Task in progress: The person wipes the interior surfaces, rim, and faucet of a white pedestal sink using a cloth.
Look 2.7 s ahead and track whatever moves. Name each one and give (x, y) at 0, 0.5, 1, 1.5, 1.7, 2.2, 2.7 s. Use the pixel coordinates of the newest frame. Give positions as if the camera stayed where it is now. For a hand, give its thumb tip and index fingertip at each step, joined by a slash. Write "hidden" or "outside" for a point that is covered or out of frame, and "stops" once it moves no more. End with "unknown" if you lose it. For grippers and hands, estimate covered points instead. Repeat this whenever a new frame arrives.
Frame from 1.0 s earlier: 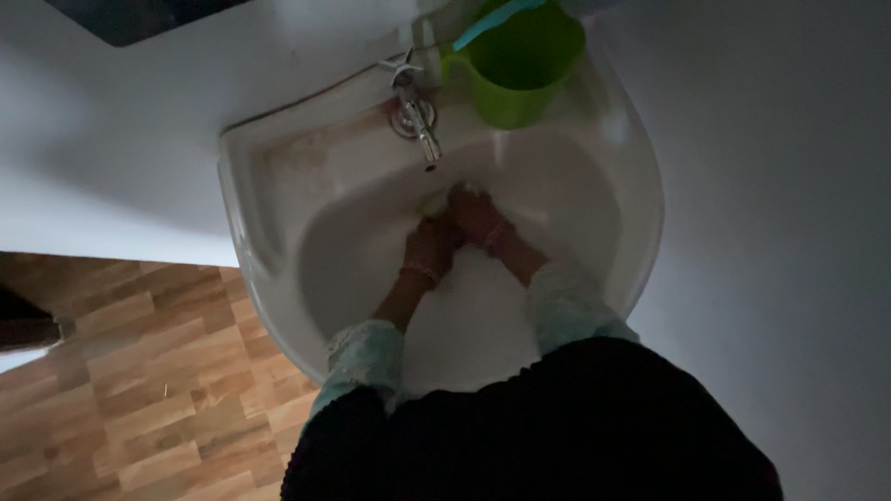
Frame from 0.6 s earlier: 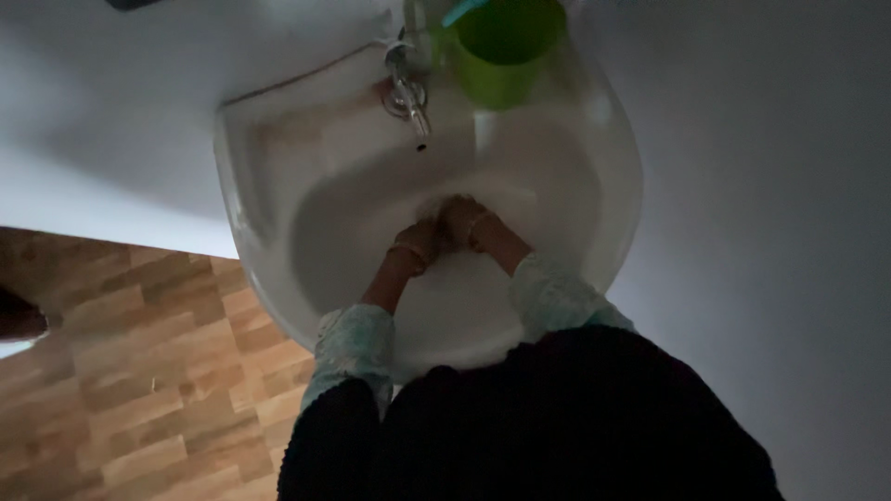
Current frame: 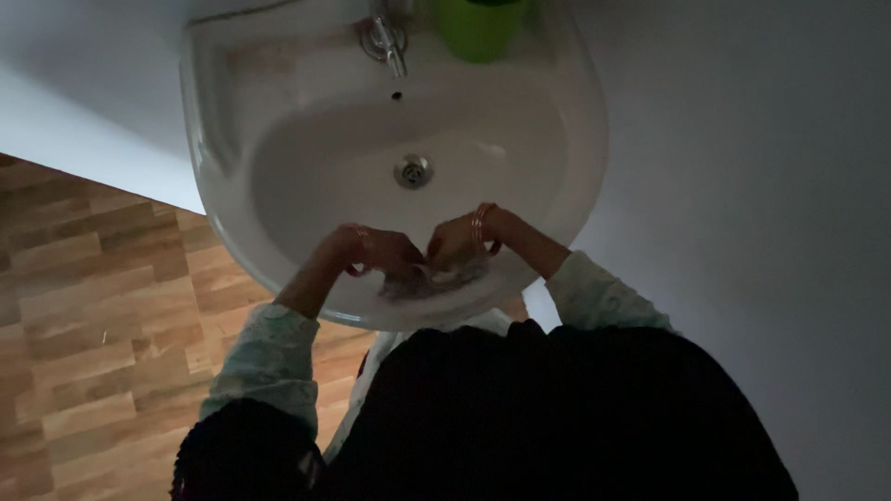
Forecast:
light-colored cleaning cloth: (429, 278) (415, 166) (418, 196) (453, 298) (454, 309) (459, 214) (505, 166)
left hand: (415, 272)/(419, 267) (402, 208)/(405, 176) (412, 240)/(409, 227) (439, 308)/(437, 289) (451, 309)/(439, 294) (477, 271)/(466, 244) (514, 220)/(508, 197)
right hand: (435, 264)/(441, 261) (417, 188)/(418, 170) (429, 231)/(437, 220) (471, 295)/(450, 287) (475, 299)/(454, 292) (463, 245)/(458, 224) (523, 198)/(514, 158)

